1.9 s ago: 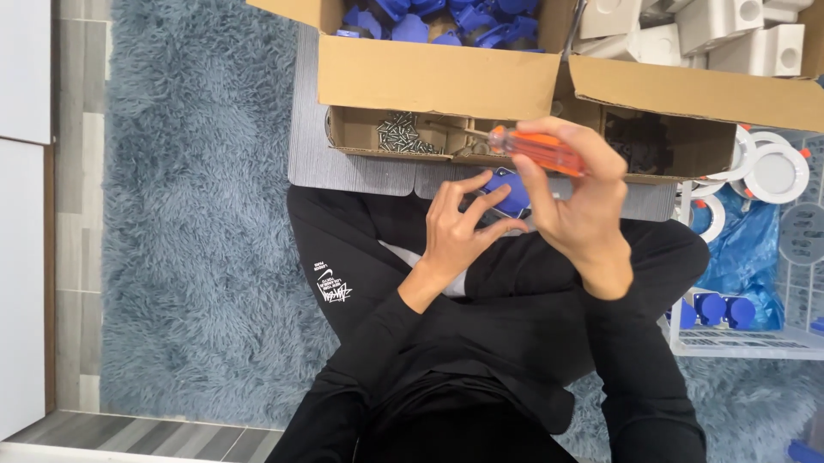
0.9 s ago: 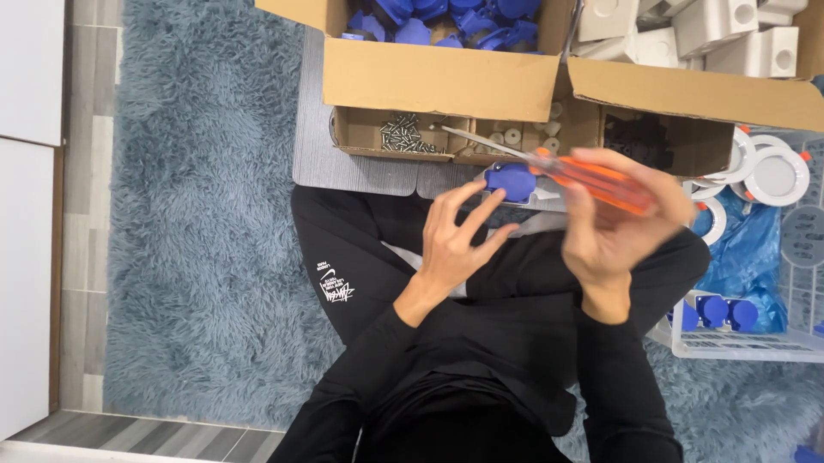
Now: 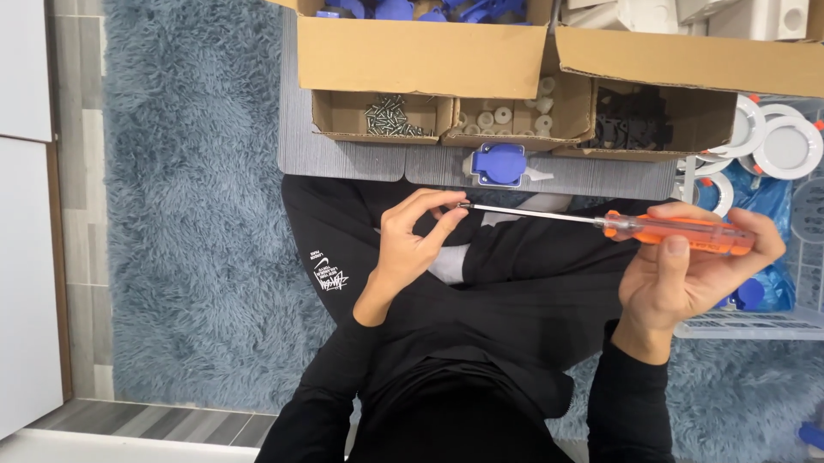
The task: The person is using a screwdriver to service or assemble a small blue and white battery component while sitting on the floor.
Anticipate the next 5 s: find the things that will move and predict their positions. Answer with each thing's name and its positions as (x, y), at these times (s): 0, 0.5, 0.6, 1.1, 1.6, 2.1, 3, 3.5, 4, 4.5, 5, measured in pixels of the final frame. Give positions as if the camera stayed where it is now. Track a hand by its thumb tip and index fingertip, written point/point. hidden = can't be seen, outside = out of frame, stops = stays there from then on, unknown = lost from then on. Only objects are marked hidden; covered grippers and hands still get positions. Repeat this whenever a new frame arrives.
orange-handled screwdriver: (618, 225) (617, 227) (617, 228) (610, 216) (664, 182) (669, 146) (632, 137) (635, 145) (625, 142) (616, 153) (613, 149)
small metal screw: (463, 206) (468, 212) (469, 214) (476, 228) (493, 214) (527, 175) (528, 176) (530, 176) hidden hidden hidden
left hand: (463, 211)/(463, 198) (463, 217)/(464, 212) (465, 218)/(464, 215) (474, 233)/(470, 233) (477, 193)/(460, 157) (487, 191)/(472, 158) (502, 200)/(475, 173) stops
right hand: (680, 233)/(730, 220) (677, 232)/(728, 218) (673, 234)/(725, 217) (657, 213)/(713, 179) (703, 173)/(801, 123) (697, 133)/(799, 71) (589, 123)/(714, 62) (647, 162)/(692, 77) (581, 135)/(673, 82) (593, 149)/(650, 95) (599, 165)/(649, 92)

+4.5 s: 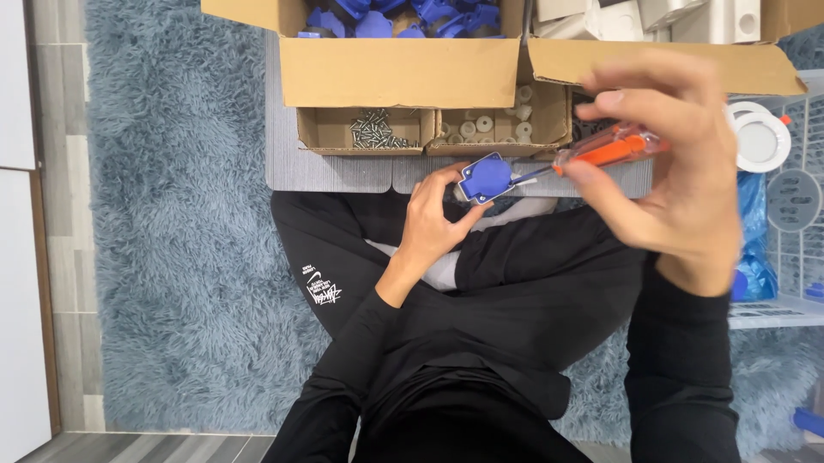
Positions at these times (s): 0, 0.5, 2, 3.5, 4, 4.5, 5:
right hand: (565, 151)/(611, 99) (572, 166)/(610, 97) (553, 146)/(600, 98) (550, 149)/(611, 100) (534, 152)/(611, 107) (566, 175)/(600, 109) (525, 146)/(624, 109)

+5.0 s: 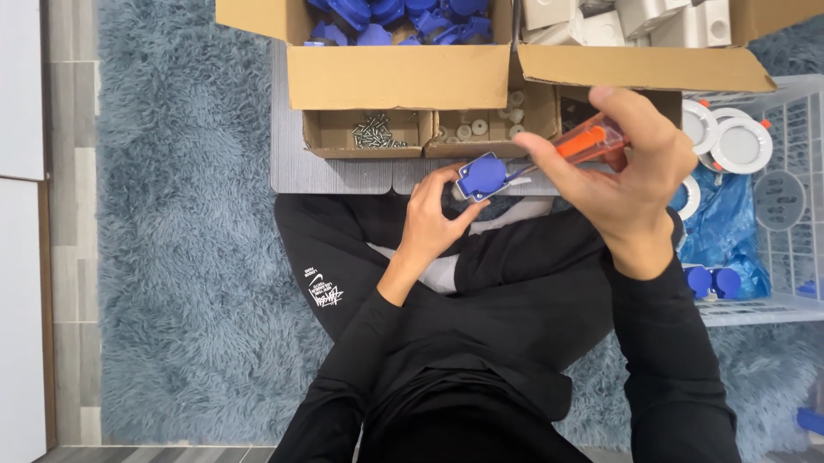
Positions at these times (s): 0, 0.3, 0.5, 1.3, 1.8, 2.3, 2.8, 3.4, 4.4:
orange-handled screwdriver: (569, 147) (564, 147) (563, 150) (566, 153) (568, 142) (566, 149) (566, 144) (673, 186) (486, 340)
left hand: (484, 203)/(459, 177) (485, 202)/(460, 177) (484, 204)/(459, 177) (484, 205)/(457, 181) (485, 204)/(458, 180) (483, 206)/(458, 180) (483, 205)/(458, 180) (482, 201)/(462, 175) (485, 216)/(478, 171)
right hand: (518, 138)/(605, 98) (566, 160)/(577, 97) (569, 164)/(572, 109) (568, 165)/(590, 102) (531, 118)/(601, 117) (572, 160)/(582, 102) (528, 117)/(588, 95) (753, 123)/(738, 150) (526, 242)/(527, 216)

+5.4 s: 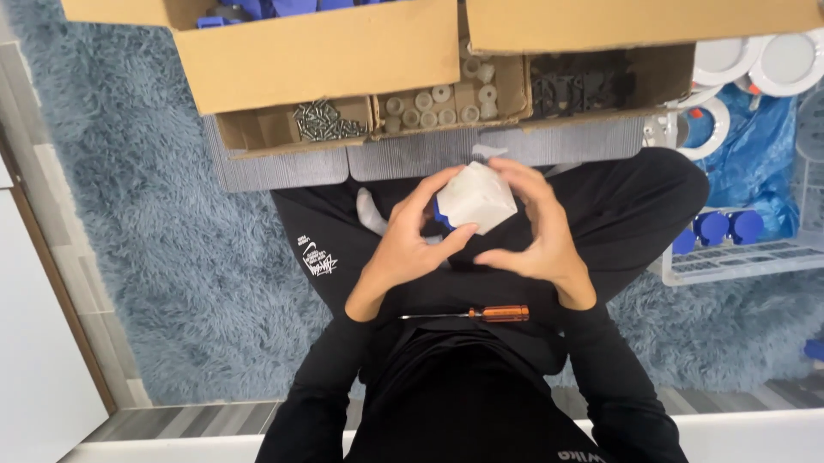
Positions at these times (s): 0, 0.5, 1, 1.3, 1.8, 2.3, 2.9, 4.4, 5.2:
blue and white socket assembly: (474, 199) (481, 212) (485, 212) (479, 218) (477, 220) (468, 220) (466, 221) (810, 205) (774, 223)
left hand: (474, 230)/(459, 168) (483, 266)/(460, 171) (482, 245)/(477, 197) (478, 256)/(460, 177) (474, 258)/(466, 198) (470, 247)/(456, 181) (475, 253)/(456, 181) (502, 264)/(510, 236) (445, 179)/(441, 148)
right hand: (473, 261)/(502, 173) (495, 244)/(508, 171) (515, 227)/(504, 173) (494, 241)/(497, 194) (498, 230)/(493, 177) (472, 267)/(485, 198) (476, 252)/(488, 199) (792, 206)/outside (754, 187)/(774, 168)

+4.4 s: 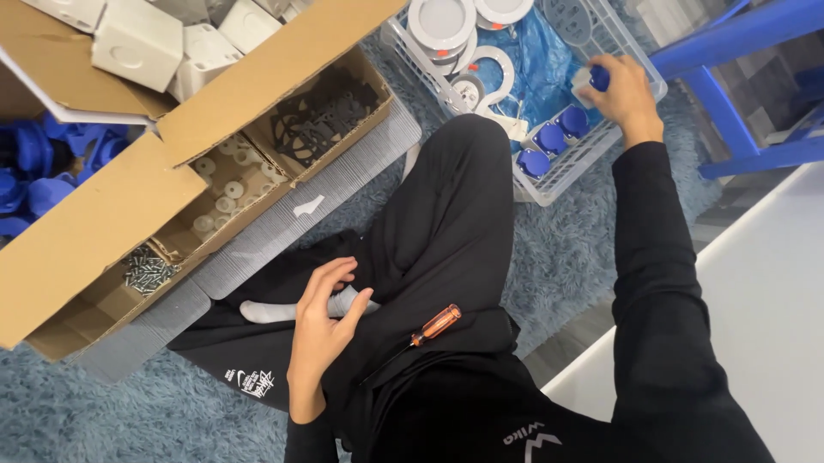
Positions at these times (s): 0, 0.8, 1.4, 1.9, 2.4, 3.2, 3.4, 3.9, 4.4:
blue and white socket assembly: (591, 82) (593, 104) stops
blue socket cover with black core: hidden hidden hidden outside (235, 282) (224, 257) stops
black square gasket: hidden hidden hidden hidden hidden hidden hidden (278, 146) (264, 155)
left hand: (367, 292)/(357, 265) (184, 289)/(161, 270) (88, 86)/(25, 56) outside (247, 289)/(239, 290) (254, 270)/(243, 268) (301, 387)/(296, 389) outside outside
right hand: (580, 91)/(588, 63) (507, 109)/(506, 88) (411, 155)/(417, 143) (410, 150)/(413, 144) (274, 164)/(276, 156) (303, 128)/(297, 125) (297, 117)/(290, 114) (276, 131)/(274, 133) (277, 145)/(279, 147)

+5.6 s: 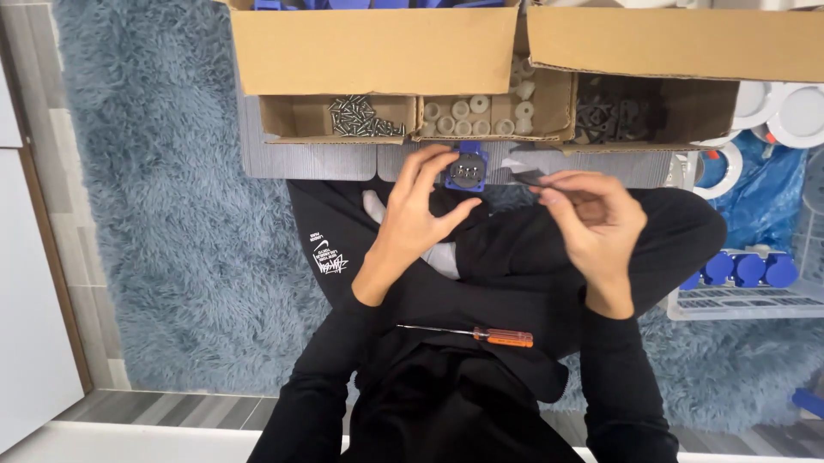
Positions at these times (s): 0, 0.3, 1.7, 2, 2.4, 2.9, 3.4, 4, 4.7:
black square gasket: (530, 179) (494, 186) (476, 161) (476, 160) (479, 161) (479, 165) stops
left hand: (476, 195)/(456, 152) (475, 195)/(460, 154) (457, 172)/(468, 169) (458, 171)/(467, 168) (464, 172)/(470, 170) (458, 176)/(465, 177) (461, 183)/(461, 184) (474, 188)/(450, 163) (475, 187)/(458, 147)
right hand: (544, 190)/(558, 183) (505, 176)/(510, 177) (492, 174)/(491, 170) (490, 168)/(490, 164) (490, 167)/(490, 163) (496, 177)/(491, 175) (498, 178)/(489, 178) (493, 186)/(491, 183) (515, 193)/(510, 185)

